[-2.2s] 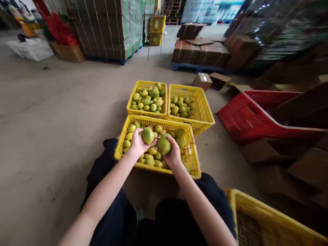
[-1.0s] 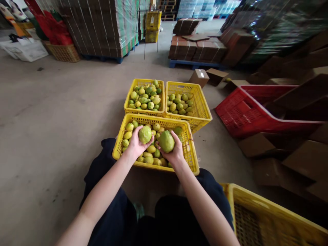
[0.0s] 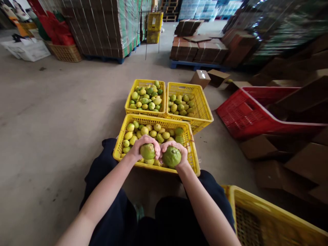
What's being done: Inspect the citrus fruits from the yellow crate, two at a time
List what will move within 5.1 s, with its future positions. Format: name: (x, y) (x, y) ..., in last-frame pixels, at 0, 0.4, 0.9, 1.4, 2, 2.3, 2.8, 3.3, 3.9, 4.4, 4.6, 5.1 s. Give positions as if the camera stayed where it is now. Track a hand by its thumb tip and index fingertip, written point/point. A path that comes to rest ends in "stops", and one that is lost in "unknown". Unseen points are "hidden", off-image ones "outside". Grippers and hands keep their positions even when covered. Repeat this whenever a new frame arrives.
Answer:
light green citrus fruit: (148, 152) (147, 154) (146, 137) (148, 139) (146, 137) (145, 136) (147, 136) (151, 137) (149, 132) (152, 133) (152, 130) (147, 135)
large green citrus fruit: (172, 157) (171, 159) (166, 143) (165, 143) (166, 146) (164, 146) (166, 142) (165, 139) (164, 136) (171, 133) (171, 134) (178, 137)
left hand: (154, 139)/(153, 149) (154, 140)/(152, 149) (148, 126)/(147, 128) (146, 130)/(151, 131) (145, 129)/(151, 130) (142, 128)/(149, 128) (143, 130)/(151, 132) (151, 130)/(150, 131) (158, 138)/(151, 126) (159, 141)/(152, 127) (156, 133)/(151, 123) (146, 123)/(153, 129)
right hand: (170, 143)/(165, 151) (169, 147)/(163, 155) (169, 134)/(165, 133) (167, 138)/(163, 134) (166, 136)/(164, 137) (165, 138)/(159, 136) (169, 136)/(163, 135) (169, 133)/(167, 133) (159, 141)/(167, 133) (164, 138)/(178, 129) (175, 133)/(179, 130) (184, 129)/(176, 130)

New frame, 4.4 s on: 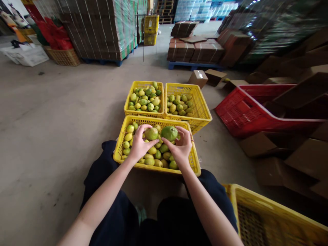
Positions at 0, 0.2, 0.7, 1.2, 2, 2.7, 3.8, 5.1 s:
light green citrus fruit: (151, 134) (151, 131) (146, 136) (148, 137) (144, 136) (148, 155) hidden hidden
large green citrus fruit: (170, 133) (170, 134) (177, 137) (171, 140) (165, 141) (171, 153) (180, 144) (166, 148)
left hand: (158, 141)/(151, 128) (155, 134)/(150, 124) (145, 125)/(152, 130) (147, 125)/(155, 129) (142, 128)/(151, 127) (154, 143)/(155, 156) unknown
right hand: (164, 139)/(176, 129) (174, 133)/(178, 130) (183, 129)/(175, 130) (174, 132)/(167, 132) (169, 132)/(164, 132) (177, 143)/(163, 147) (183, 134)/(180, 137) (168, 138)/(169, 139)

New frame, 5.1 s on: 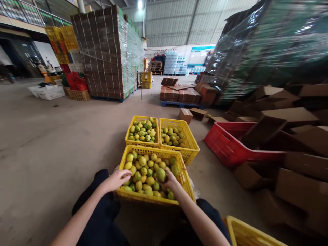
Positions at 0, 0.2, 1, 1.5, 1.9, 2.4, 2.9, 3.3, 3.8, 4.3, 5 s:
large green citrus fruit: (161, 176) (172, 151) hidden hidden hidden hidden hidden hidden hidden hidden hidden
large yellow ridged citrus fruit: hidden hidden hidden hidden hidden (133, 171) (133, 172) (133, 173) (172, 183) (181, 188) (181, 187)
left hand: (130, 176)/(133, 175) (114, 185)/(118, 183) (118, 197)/(123, 191) (113, 198)/(118, 194) (115, 190)/(120, 187) (130, 178)/(132, 172) (133, 171)/(136, 167) (135, 179)/(135, 171) (172, 178)/(174, 172) (148, 188)/(148, 183) (153, 168)/(153, 163)
right hand: (163, 166)/(164, 167) (176, 145)/(172, 144) (182, 177)/(180, 178) (165, 196)/(165, 195) (159, 190)/(160, 189) (157, 182)/(157, 181) (174, 178)/(172, 178) (177, 176)/(177, 176) (176, 174)/(171, 175) (184, 178)/(177, 176) (185, 178)/(180, 176)

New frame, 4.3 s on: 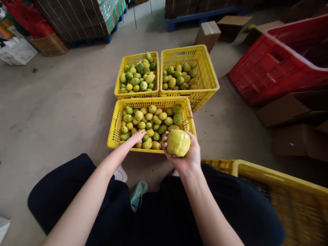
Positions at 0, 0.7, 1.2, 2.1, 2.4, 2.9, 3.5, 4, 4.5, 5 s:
large yellow ridged citrus fruit: (178, 143) (179, 141) (167, 135) (146, 113) (137, 119) (144, 123) (143, 126) (148, 126) (152, 122) (150, 124)
green and yellow citrus fruit: hidden (142, 117) (129, 125) (126, 121) (113, 122) (121, 126) (127, 125) (126, 125) (121, 117) (126, 117)
left hand: (148, 141)/(147, 136) (142, 125)/(144, 118) (131, 109)/(134, 114) (126, 110)/(129, 112) (115, 108)/(117, 114) (122, 111)/(127, 118) (124, 114)/(132, 118) (125, 113)/(128, 117) (115, 106)/(124, 106) (119, 108)/(124, 106)
right hand: (185, 130)/(175, 129) (186, 130)/(179, 128) (167, 119)/(164, 122) (145, 109)/(144, 105) (134, 111)/(135, 110) (145, 106)/(142, 111) (146, 112)/(141, 116) (148, 116)/(143, 115) (155, 109)/(148, 111) (152, 114)/(147, 112)

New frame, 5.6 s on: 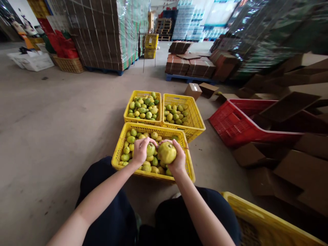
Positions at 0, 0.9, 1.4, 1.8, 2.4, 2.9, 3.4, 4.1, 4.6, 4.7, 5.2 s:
large yellow ridged citrus fruit: (167, 153) (163, 154) (163, 148) (161, 148) (161, 148) (162, 145) (164, 142) (166, 139) (167, 138) (166, 138) (169, 145)
green and yellow citrus fruit: (150, 149) (149, 150) (147, 146) (144, 143) (143, 143) (142, 141) (143, 137) (149, 135) (149, 130) (148, 130) (144, 133)
left hand: (150, 138)/(156, 147) (146, 143)/(151, 144) (145, 137)/(149, 138) (141, 132)/(144, 134) (142, 136)/(145, 135) (139, 132)/(142, 133) (140, 129)/(142, 132) (157, 141)/(147, 129) (145, 126)/(145, 124) (143, 124)/(147, 124) (141, 124)/(147, 126)
right hand: (172, 139)/(165, 142) (166, 146)/(164, 147) (165, 138)/(163, 139) (161, 140)/(161, 140) (164, 140)/(160, 143) (166, 141)/(160, 140) (170, 136)/(164, 138) (159, 144)/(171, 134) (167, 139)/(171, 133) (170, 139)/(170, 134) (173, 135)/(167, 137)

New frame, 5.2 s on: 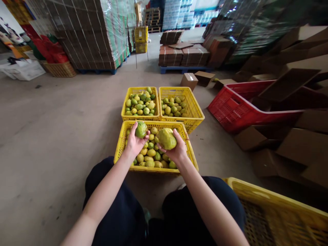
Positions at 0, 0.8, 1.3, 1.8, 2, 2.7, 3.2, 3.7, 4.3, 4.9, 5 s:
green and yellow citrus fruit: (141, 130) (145, 130) (147, 131) (147, 131) (150, 131) (156, 136) (156, 137) (148, 138) (145, 132) stops
left hand: (137, 121)/(143, 122) (145, 125)/(147, 125) (142, 123)/(151, 130) (142, 124)/(149, 122) (147, 125)/(149, 122) (162, 143)/(158, 126) (162, 146)/(160, 127) (147, 129)/(147, 139) (139, 127)/(146, 125) (142, 121)/(148, 125) (140, 120)/(147, 124)
right hand: (171, 129)/(164, 132) (166, 130)/(162, 131) (168, 131)/(164, 130) (168, 132)/(164, 131) (168, 133)/(165, 131) (176, 129)/(169, 132) (177, 133)/(172, 136) (165, 132)/(161, 132) (167, 130)/(164, 130) (168, 129)/(161, 127) (170, 126)/(160, 126)

